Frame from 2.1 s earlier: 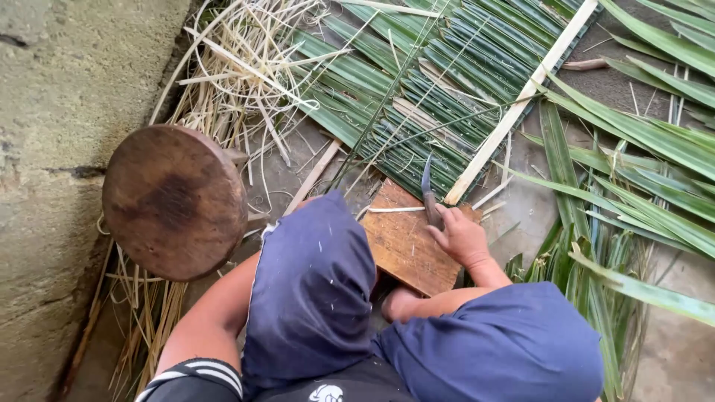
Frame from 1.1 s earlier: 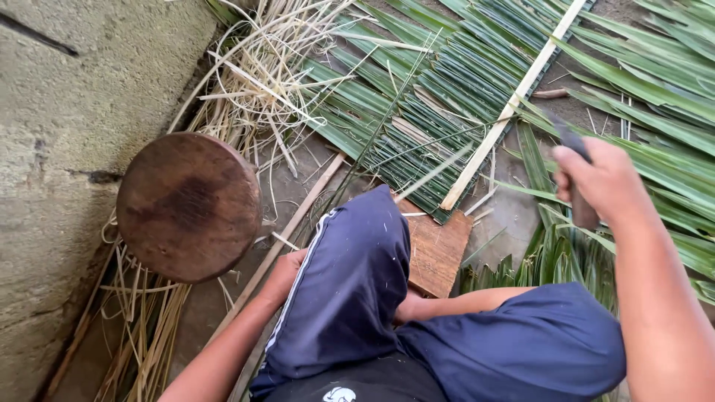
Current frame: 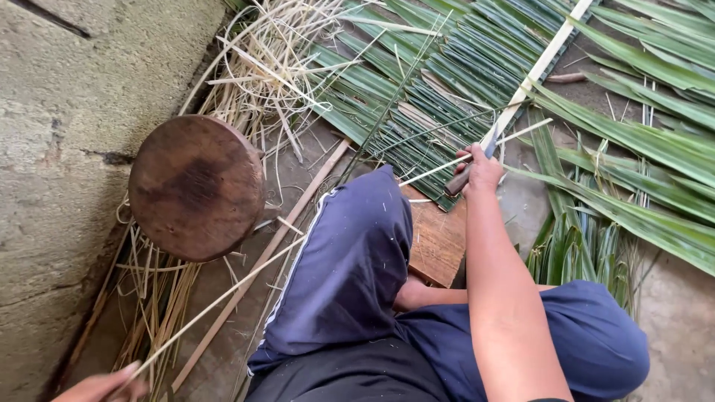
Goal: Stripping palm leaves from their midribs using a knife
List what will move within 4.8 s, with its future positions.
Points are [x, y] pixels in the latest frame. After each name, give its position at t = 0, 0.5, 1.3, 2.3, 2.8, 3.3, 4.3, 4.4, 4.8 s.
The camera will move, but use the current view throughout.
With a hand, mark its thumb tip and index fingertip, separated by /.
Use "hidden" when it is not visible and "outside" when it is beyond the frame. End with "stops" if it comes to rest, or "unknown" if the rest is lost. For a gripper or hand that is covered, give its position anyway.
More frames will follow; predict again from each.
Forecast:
knife with wooden handle: [475, 165] [446, 161] [450, 160] [463, 270] [480, 277] [480, 217] [454, 167] [454, 166] [485, 145]
long thin palm midrib strip: [408, 182] [432, 161] [412, 143] [429, 249] [426, 259] [429, 164] [419, 150] stops
right hand: [476, 143]/[472, 150] [446, 142]/[440, 148] [462, 149]/[450, 142] [460, 247]/[444, 232] [473, 245]/[460, 231] [458, 171]/[440, 167] [437, 138]/[428, 122] [436, 133]/[430, 128] [472, 103]/[463, 107]

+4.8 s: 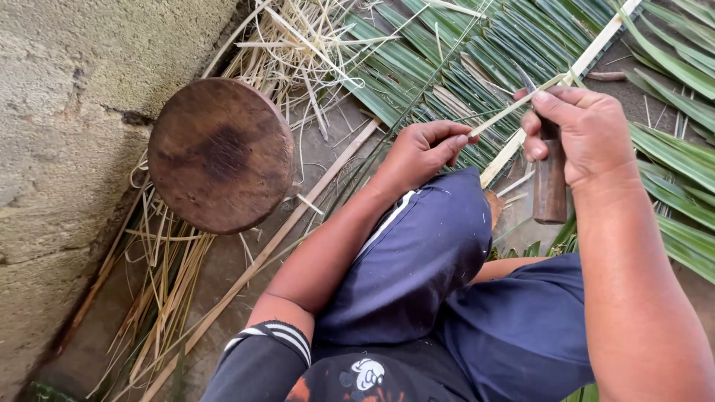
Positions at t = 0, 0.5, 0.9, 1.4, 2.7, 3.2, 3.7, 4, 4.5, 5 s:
knife with wooden handle: [547, 140] [536, 175] [508, 172] [582, 161] [568, 166] [500, 175] [508, 170] [613, 158] [497, 174] [509, 170]
long thin palm midrib strip: [473, 134] [474, 128] [469, 134] [457, 130] [457, 153] [467, 137] [465, 141] [457, 148] [471, 136] [470, 139]
left hand: [464, 143]/[476, 140] [461, 138]/[473, 138] [463, 142]/[473, 137] [448, 142]/[459, 143] [448, 161]/[455, 165] [459, 143]/[468, 147] [456, 149]/[465, 153] [447, 157]/[456, 156] [467, 143]/[472, 134] [463, 149]/[469, 140]
right hand: [539, 93]/[527, 96] [530, 127]/[521, 108] [493, 133]/[487, 136] [587, 105]/[572, 93] [572, 111]/[560, 104] [488, 143]/[477, 127] [501, 131]/[491, 127] [612, 99]/[600, 89] [487, 138]/[481, 133] [500, 131]/[495, 130]

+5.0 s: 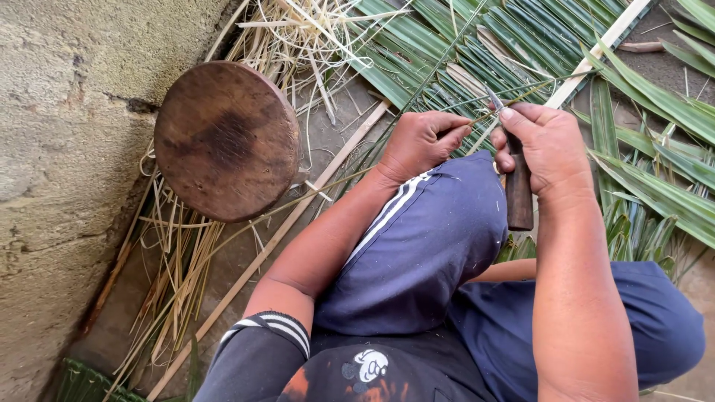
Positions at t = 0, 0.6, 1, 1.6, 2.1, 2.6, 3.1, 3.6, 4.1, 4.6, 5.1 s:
knife with wooden handle: [515, 154] [506, 163] [526, 149] [503, 163] [528, 151] [504, 161] [530, 141] [502, 149] [560, 133] [500, 123] [495, 136]
long thin palm midrib strip: [473, 122] [467, 120] [466, 124] [474, 123] [465, 137] [475, 121] [468, 131] [465, 115] [472, 118] [476, 117] [470, 128]
left hand: [465, 133]/[472, 123] [460, 131]/[465, 123] [456, 136]/[461, 126] [464, 125]/[468, 132] [454, 139]/[456, 151] [467, 129]/[473, 132] [458, 142]/[467, 139] [462, 133]/[471, 106] [467, 121]/[469, 131] [483, 114]/[491, 104] [471, 123]/[480, 121]
right hand: [506, 112]/[499, 112] [502, 123]/[497, 106] [524, 105]/[513, 101] [490, 129]/[479, 109] [518, 113]/[507, 101] [498, 124]/[490, 105] [530, 100]/[515, 97] [481, 171]/[500, 145] [552, 108]/[545, 107] [506, 111]/[498, 104] [493, 140]/[492, 99]

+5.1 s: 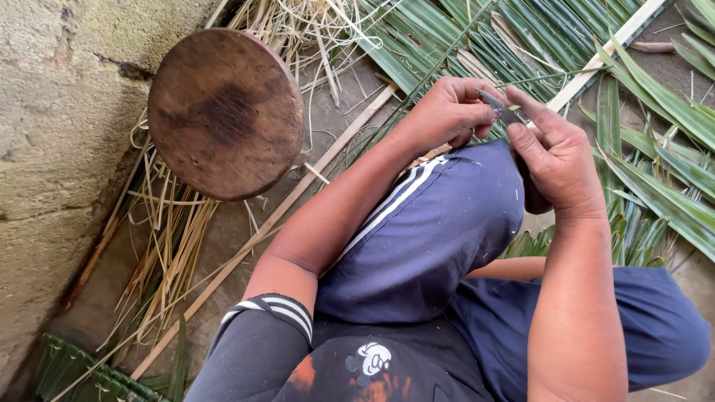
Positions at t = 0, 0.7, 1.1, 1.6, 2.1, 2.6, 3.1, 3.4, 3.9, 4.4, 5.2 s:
knife with wooden handle: [515, 128] [503, 141] [509, 138] [504, 116] [513, 119] [514, 116] [550, 132] [527, 131] [506, 124] [535, 141] [545, 114]
long thin palm midrib strip: [489, 118] [483, 132] [445, 145] [468, 118] [492, 117] [497, 125] [502, 130] [477, 115] [486, 118] [490, 109] [490, 126]
left hand: [492, 113]/[500, 112] [475, 134]/[485, 134] [447, 143]/[453, 143] [476, 100]/[482, 94] [495, 102]/[502, 106] [499, 106]/[505, 105] [500, 119]/[503, 110] [483, 104]/[488, 99] [489, 109]/[490, 112] [497, 107]/[499, 106] [479, 124]/[491, 131]
right hand: [513, 131]/[515, 90] [506, 150]/[494, 120] [505, 148]/[494, 120] [498, 116]/[502, 84] [512, 115]/[506, 84] [519, 113]/[513, 89] [559, 96]/[550, 84] [544, 103]/[544, 79] [505, 126]/[508, 99] [547, 104]/[543, 84] [528, 102]/[528, 102]

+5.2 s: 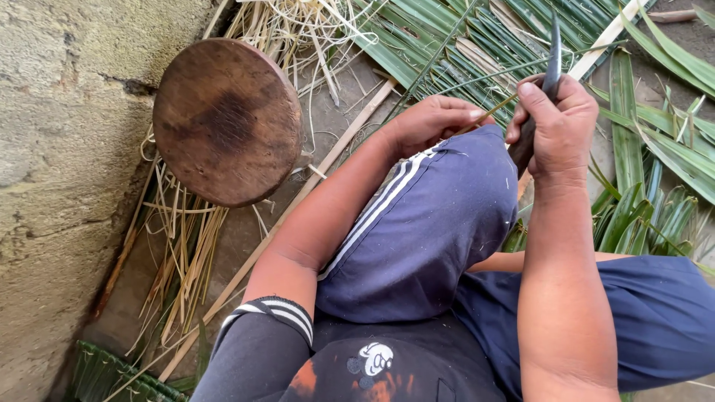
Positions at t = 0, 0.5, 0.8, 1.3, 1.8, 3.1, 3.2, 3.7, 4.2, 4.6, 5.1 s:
knife with wooden handle: [541, 100] [505, 126] [495, 110] [503, 89] [513, 95] [498, 105] [496, 103] [494, 100] [491, 99] [497, 101] hidden
long thin palm midrib strip: [485, 116] [476, 86] [476, 91] [490, 94] [489, 106] [476, 115] [477, 115] [477, 111] [476, 110] [479, 102] [474, 92]
left hand: [474, 115]/[488, 121] [474, 101]/[479, 88] [473, 101]/[476, 84] [482, 107]/[488, 87] [483, 114]/[493, 104] [470, 123]/[485, 113] [470, 122]/[484, 112] [467, 116]/[481, 111] [466, 116]/[479, 109] [469, 120]/[480, 105] [466, 102]/[475, 83]
right hand: [522, 89]/[522, 88] [501, 113]/[494, 139] [501, 112]/[494, 119] [502, 86]/[498, 110] [500, 110]/[510, 127] [481, 114]/[502, 138] [481, 113]/[502, 137] [485, 113]/[495, 123] [486, 113]/[496, 131] [479, 107]/[491, 127] [470, 117]/[473, 113]

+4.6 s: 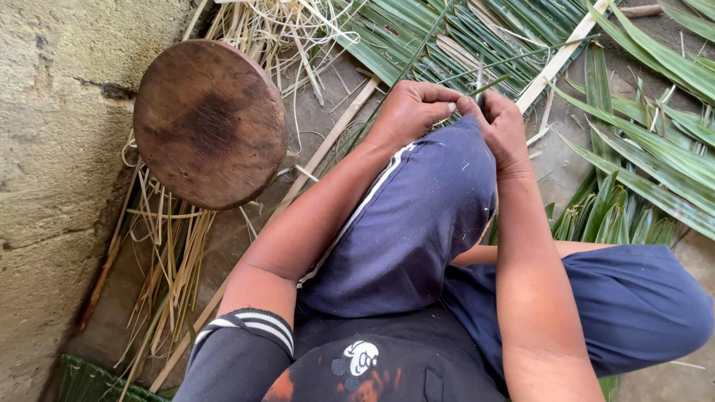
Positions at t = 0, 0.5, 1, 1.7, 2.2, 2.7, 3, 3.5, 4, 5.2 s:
long thin palm midrib strip: [463, 99] [457, 89] [468, 93] [471, 81] [469, 78] [452, 88] [446, 92] [451, 93] [472, 71] [453, 78]
left hand: [453, 116]/[463, 102] [449, 99]/[457, 80] [460, 104]/[468, 79] [462, 97]/[482, 68] [452, 80]/[467, 49] [478, 29]/[448, 80] [447, 8]/[438, 64] outside/[459, 43] outside/[516, 36] outside
right hand: [463, 104]/[475, 123] [455, 114]/[458, 110] [501, 87]/[496, 63] [496, 78]/[499, 70] [482, 93]/[486, 81] [468, 95]/[472, 86] [488, 90]/[492, 83] [454, 107]/[454, 93] [486, 67]/[484, 63] [460, 87]/[461, 79]

